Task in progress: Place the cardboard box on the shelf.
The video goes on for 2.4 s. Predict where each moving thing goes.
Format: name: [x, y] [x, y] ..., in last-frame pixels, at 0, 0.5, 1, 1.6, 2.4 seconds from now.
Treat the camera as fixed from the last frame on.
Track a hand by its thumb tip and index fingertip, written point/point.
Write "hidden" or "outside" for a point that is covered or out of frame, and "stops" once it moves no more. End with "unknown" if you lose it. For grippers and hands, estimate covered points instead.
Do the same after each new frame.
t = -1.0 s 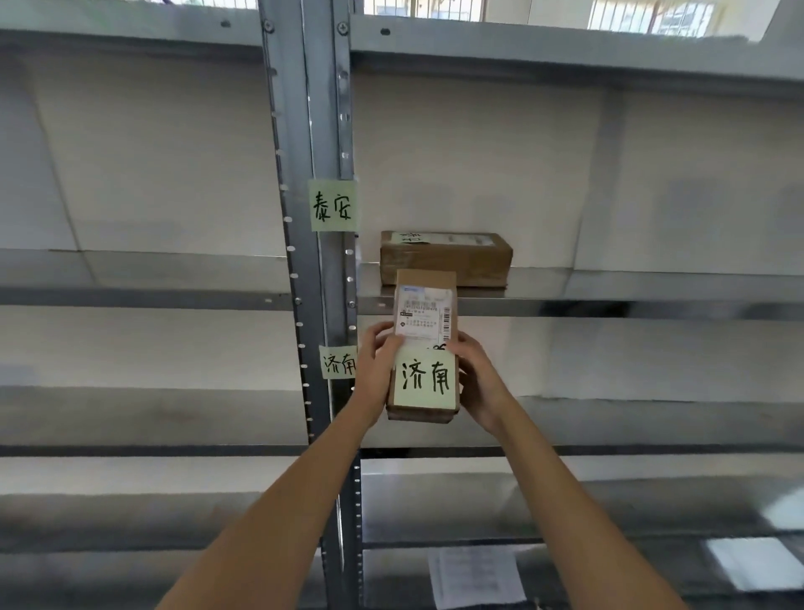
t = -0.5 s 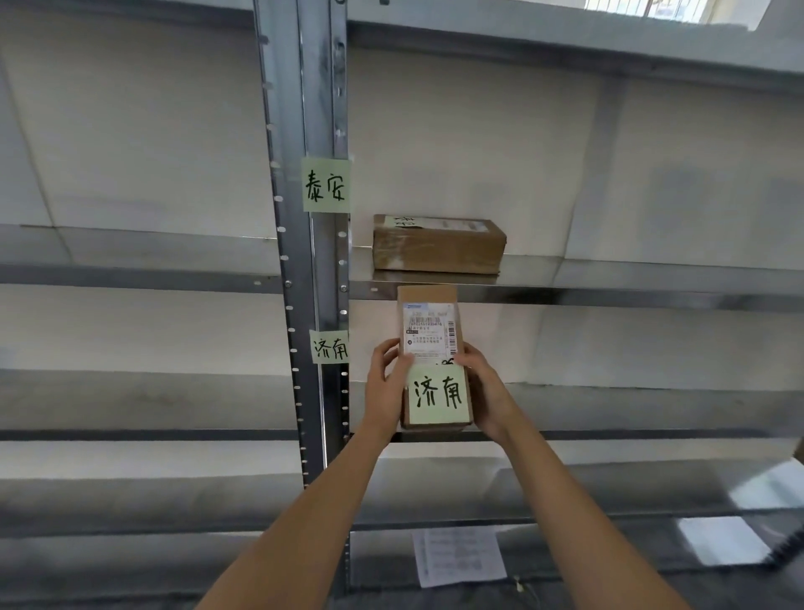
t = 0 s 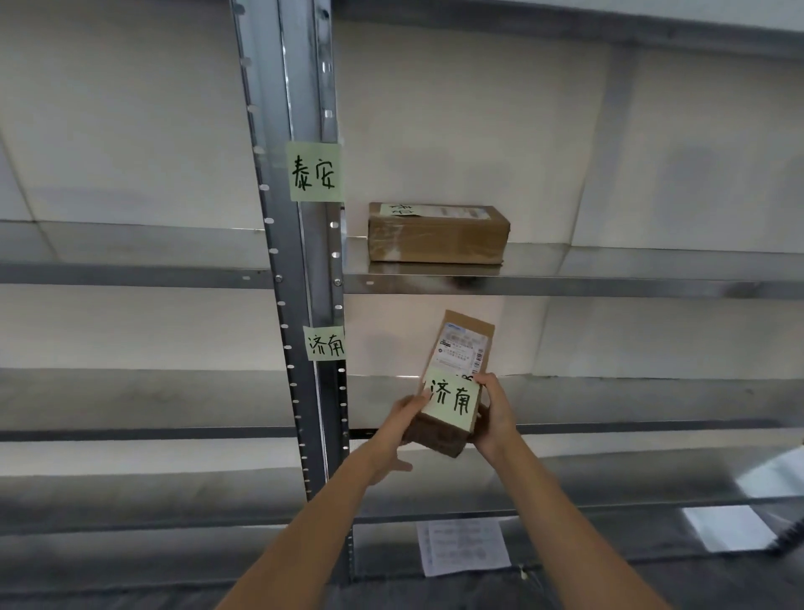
cardboard box with green 济南 label: [451, 384] [454, 389] [434, 371] [419, 372] [422, 372]
left hand: [430, 391]/[423, 402] [420, 383]/[420, 388] [400, 350]/[401, 362] [375, 365]/[386, 370] [381, 368]/[387, 376]
right hand: [469, 377]/[452, 378] [515, 363]/[512, 375] [478, 358]/[480, 372] [459, 372]/[455, 379] [460, 371]/[463, 379]

